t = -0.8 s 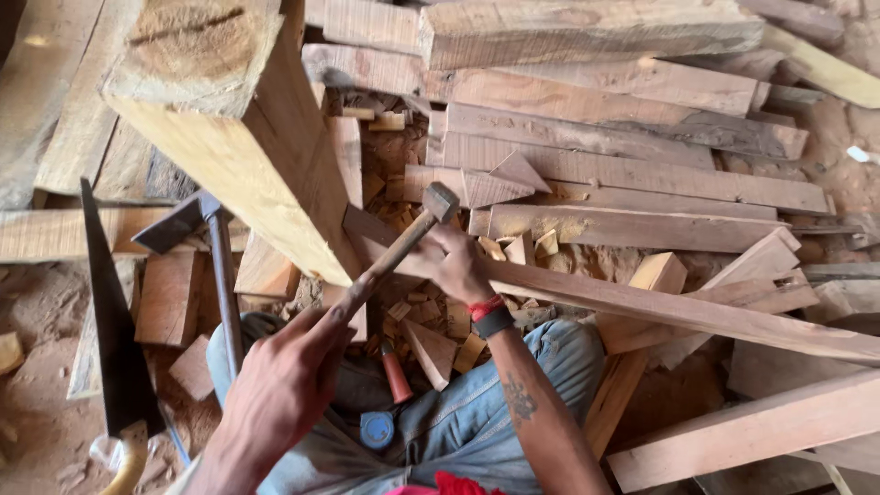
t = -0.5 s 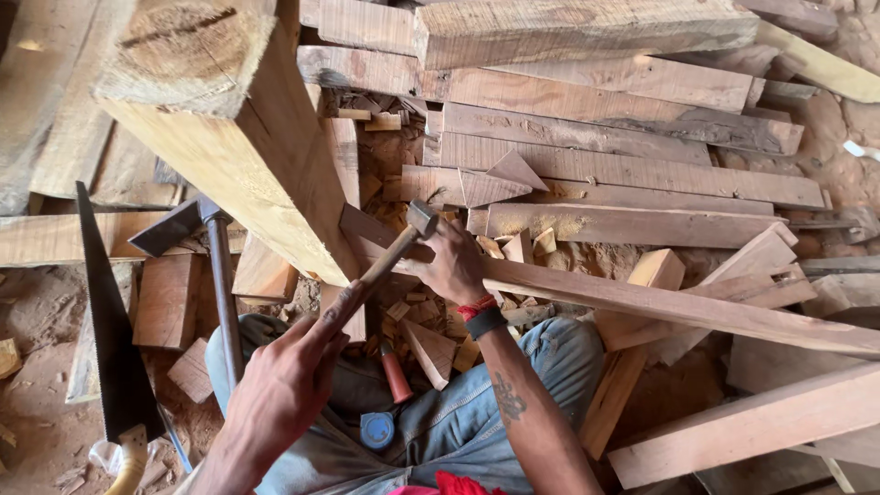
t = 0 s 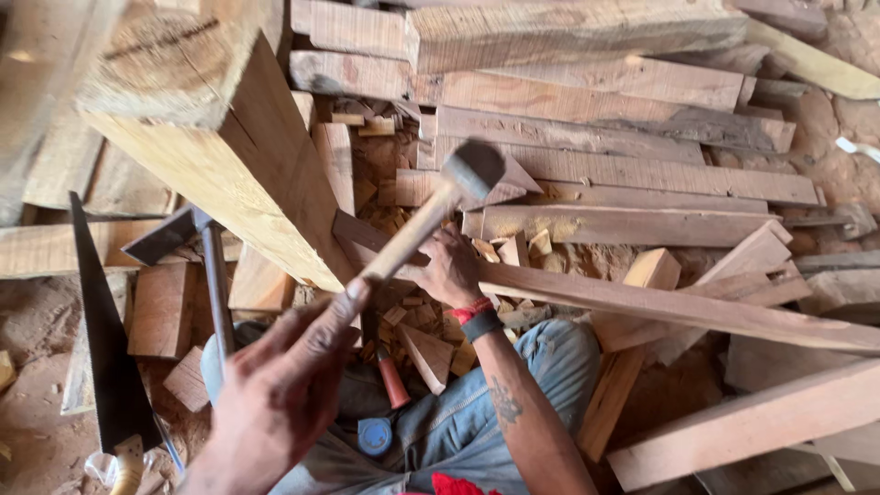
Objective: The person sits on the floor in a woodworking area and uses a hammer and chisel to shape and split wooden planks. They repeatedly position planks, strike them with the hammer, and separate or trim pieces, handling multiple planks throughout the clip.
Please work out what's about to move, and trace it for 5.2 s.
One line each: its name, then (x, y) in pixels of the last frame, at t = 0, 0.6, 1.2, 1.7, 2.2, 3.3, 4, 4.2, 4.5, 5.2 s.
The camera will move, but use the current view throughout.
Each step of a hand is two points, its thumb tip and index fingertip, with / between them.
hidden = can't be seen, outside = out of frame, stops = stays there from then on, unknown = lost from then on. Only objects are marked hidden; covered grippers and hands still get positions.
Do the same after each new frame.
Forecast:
wooden-handled hammer: (399, 249) (381, 261) (354, 277) (361, 286) (385, 408) (360, 452) stops
left hand: (333, 353)/(350, 300) (335, 333)/(352, 292) (325, 334)/(341, 293) (321, 360)/(350, 307) (381, 461)/(366, 410) outside outside outside outside outside
right hand: (393, 271)/(414, 239) (392, 266)/(406, 241) (395, 264)/(407, 242) (404, 269)/(412, 244) (405, 262)/(416, 235) (416, 261)/(428, 231) (414, 261)/(426, 236) (420, 258)/(436, 233) (429, 254)/(445, 229) (431, 251)/(448, 225)

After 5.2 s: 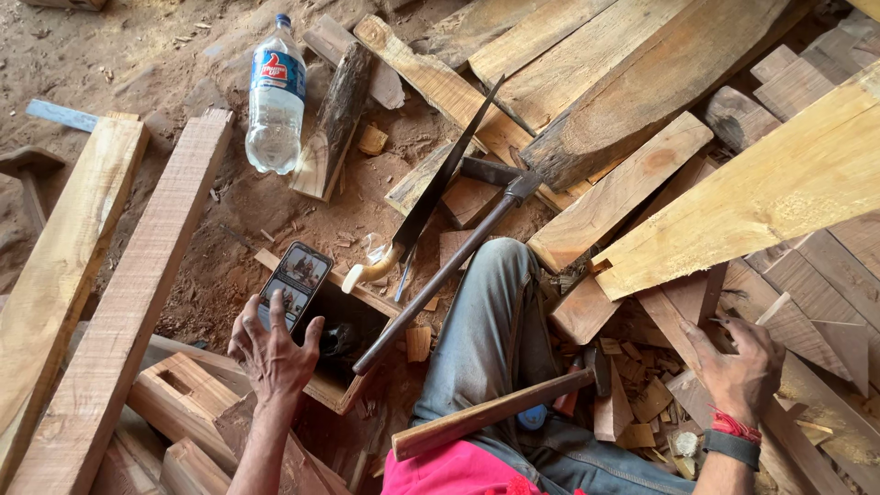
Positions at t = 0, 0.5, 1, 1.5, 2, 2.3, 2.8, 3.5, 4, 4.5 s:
wooden-handled hammer: (502, 407) (502, 407) (502, 407) (502, 407) (502, 407) (560, 382) (632, 350) (681, 318) (649, 291) (568, 229)
left hand: (319, 325)/(276, 293) (308, 351)/(265, 321) (319, 339)/(289, 308) (353, 324)/(331, 299) (500, 352)/(503, 327) (536, 404)/(554, 374) (580, 404)/(608, 351) (632, 340)/(645, 305) (619, 333)/(635, 315) (622, 323)/(620, 302)
right hand: (690, 331)/(727, 327) (686, 330)/(726, 329) (688, 331)/(727, 330) (686, 329)/(725, 326) (688, 322)/(721, 309) (681, 323)/(717, 313) (678, 319)/(708, 311) (665, 314)/(688, 304) stops

